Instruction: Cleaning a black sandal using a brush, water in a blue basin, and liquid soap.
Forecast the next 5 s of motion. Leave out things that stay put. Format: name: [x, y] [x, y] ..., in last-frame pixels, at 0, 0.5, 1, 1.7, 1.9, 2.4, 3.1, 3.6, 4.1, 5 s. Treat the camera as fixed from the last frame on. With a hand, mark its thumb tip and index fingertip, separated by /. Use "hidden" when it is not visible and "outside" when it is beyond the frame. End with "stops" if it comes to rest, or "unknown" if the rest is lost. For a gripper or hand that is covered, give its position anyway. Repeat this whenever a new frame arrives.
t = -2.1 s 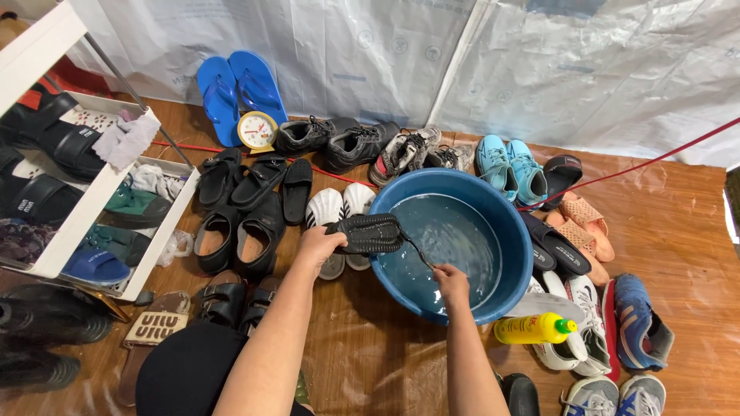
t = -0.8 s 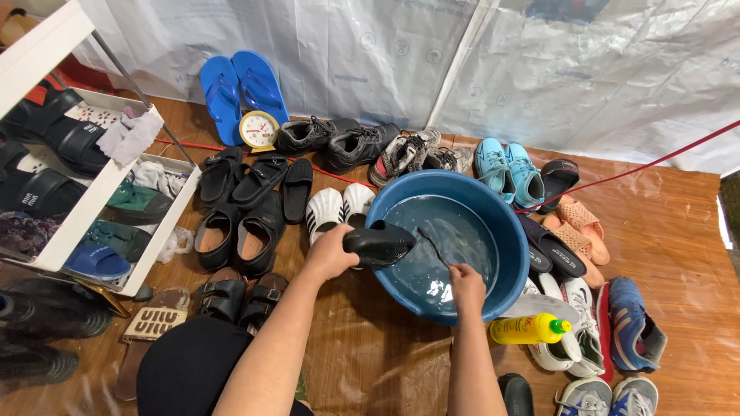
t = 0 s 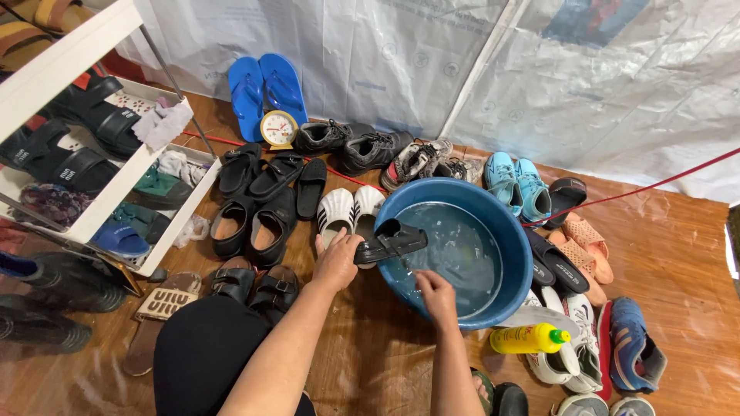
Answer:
black slide sandal: [386, 244] [387, 243] [388, 247] [392, 256] [393, 265] [395, 265] [386, 277] [396, 279] [379, 247] [374, 242]
black toothbrush: [405, 262] [393, 264] [399, 270] [430, 262] [430, 270] [429, 275] [421, 269] [445, 267] [432, 269] [403, 267]
left hand: [348, 264]/[360, 245] [349, 265]/[357, 244] [349, 267]/[360, 246] [349, 264]/[362, 253] [360, 273]/[373, 265] [377, 314]/[373, 282] [381, 260]/[385, 239] [393, 261]/[380, 236] [362, 239]/[355, 240] [361, 239]/[352, 237]
right hand: [418, 277]/[417, 272] [409, 283]/[408, 278] [412, 282]/[411, 278] [438, 282]/[437, 283] [438, 290]/[436, 292] [441, 297]/[440, 296] [433, 290]/[433, 287] [450, 290]/[451, 286] [444, 290]/[444, 288] [420, 284]/[415, 275]

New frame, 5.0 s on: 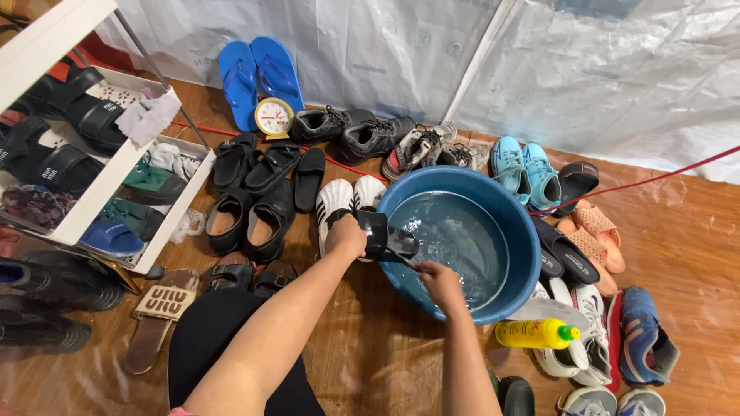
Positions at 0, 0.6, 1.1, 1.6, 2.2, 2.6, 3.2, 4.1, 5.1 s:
black toothbrush: [405, 261] [410, 251] [424, 255] [425, 264] [418, 276] [415, 272] [421, 263] [411, 256] [406, 270]
right hand: [422, 279]/[417, 269] [420, 270]/[420, 263] [437, 279]/[436, 271] [439, 287]/[438, 279] [429, 288]/[428, 280] [429, 288]/[428, 281] [431, 283]/[428, 274] [416, 273]/[416, 264] [416, 283]/[413, 275]

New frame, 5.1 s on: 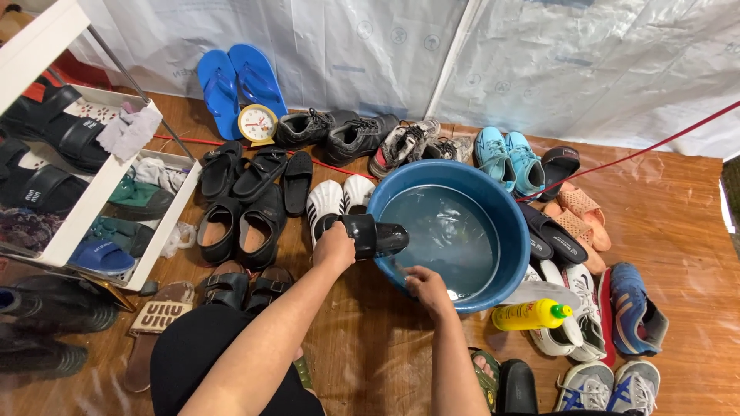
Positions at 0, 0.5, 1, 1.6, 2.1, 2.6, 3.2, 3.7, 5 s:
black toothbrush: [397, 268] [398, 273] [396, 270] [415, 272] [415, 258] [412, 268] [392, 256] [396, 255] [413, 261]
right hand: [407, 280]/[404, 273] [410, 286]/[407, 280] [406, 283]/[403, 274] [424, 278]/[424, 271] [429, 277]/[426, 270] [422, 281]/[419, 274] [402, 272]/[400, 263] [402, 269]/[401, 261] [419, 275]/[418, 269]

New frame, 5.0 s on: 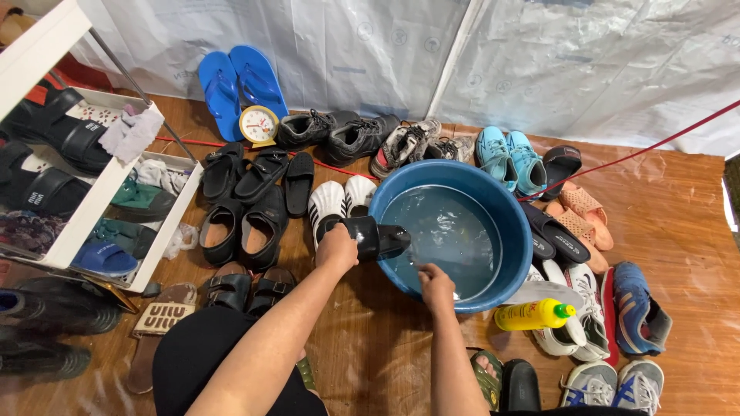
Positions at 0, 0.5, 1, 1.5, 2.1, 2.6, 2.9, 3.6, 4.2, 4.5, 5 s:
black slide sandal: [367, 237] [366, 237] [377, 218] [391, 223] [355, 232] stops
black toothbrush: [414, 261] [417, 254] [414, 256] [425, 256] [433, 260] [407, 248] [405, 256] [388, 263] [389, 246] [392, 249] [380, 260]
left hand: [357, 245]/[342, 241] [354, 242]/[342, 240] [368, 231]/[366, 220] [377, 237]/[381, 234] [343, 236]/[334, 235] [341, 238]/[334, 238] stops
right hand: [420, 275]/[419, 269] [427, 276]/[429, 271] [426, 271]/[425, 265] [434, 270]/[434, 264] [451, 279]/[448, 277] [419, 266]/[423, 262] [408, 267]/[409, 263] [401, 275]/[401, 271] [397, 261]/[397, 258] [399, 265]/[401, 262] [389, 272]/[387, 269]

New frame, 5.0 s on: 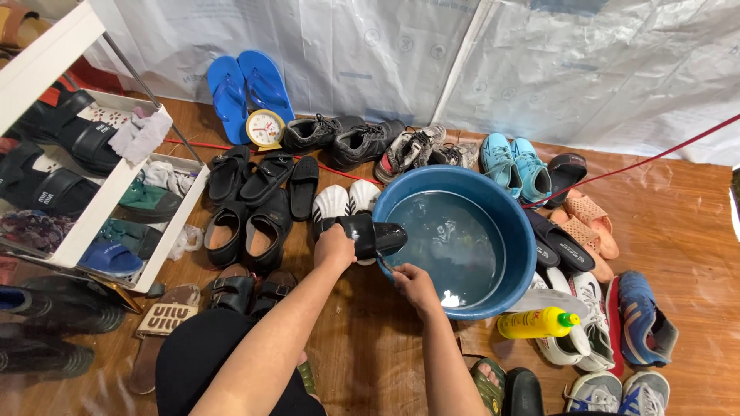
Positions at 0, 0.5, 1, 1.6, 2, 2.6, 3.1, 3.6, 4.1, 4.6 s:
black slide sandal: [363, 237] [364, 236] [371, 234] [404, 230] [404, 221] [381, 247] [378, 251] [376, 246] [407, 229] [413, 231]
black toothbrush: [386, 263] [394, 256] [421, 259] [443, 256] [448, 262] [499, 252] [608, 367] [614, 330] [547, 155] [516, 126]
yellow liquid soap bottle with green cap: [535, 324] [535, 324] [535, 324] [535, 324] [535, 324] [535, 324] [535, 324] [555, 323] [569, 213] [586, 170]
left hand: [351, 242]/[343, 243] [351, 242]/[345, 243] [359, 237]/[353, 238] [388, 245]/[395, 241] [380, 234]/[384, 231] [361, 250]/[352, 247] [359, 253]/[345, 250] [360, 248]/[343, 247] [380, 237]/[363, 235] [386, 236]/[371, 235]
right hand: [395, 275]/[393, 273] [403, 270]/[404, 266] [431, 277]/[433, 276] [455, 277]/[457, 276] [461, 285]/[461, 282] [496, 284]/[494, 265] [558, 341]/[592, 354] [542, 311]/[577, 328] [545, 226]/[545, 194] [567, 182]/[545, 162]

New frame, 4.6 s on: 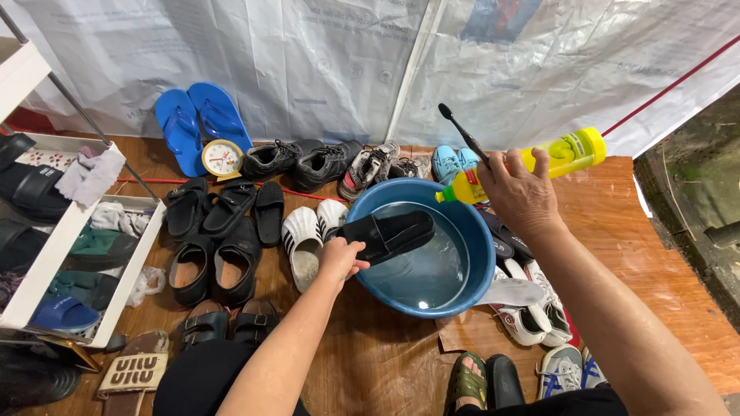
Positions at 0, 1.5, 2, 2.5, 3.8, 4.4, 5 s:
black slide sandal: [384, 237] [386, 243] [358, 247] [354, 252] [342, 257] stops
black toothbrush: [465, 135] [488, 171] [587, 264] [534, 330] [377, 278] [393, 268] [383, 283]
yellow liquid soap bottle with green cap: [524, 168] [468, 215] [534, 270] [494, 326] [491, 320] stops
left hand: [360, 243]/[345, 245] [362, 247]/[346, 247] [341, 250]/[328, 251] [337, 255]/[335, 259] [330, 264]/[316, 262] [331, 267]/[319, 264] [331, 269]/[318, 265]
right hand: [510, 179]/[492, 163] [459, 231]/[480, 200] [521, 261]/[554, 266] [485, 325]/[511, 328] [387, 300]/[381, 285] [406, 288]/[399, 278] [395, 303]/[390, 289]

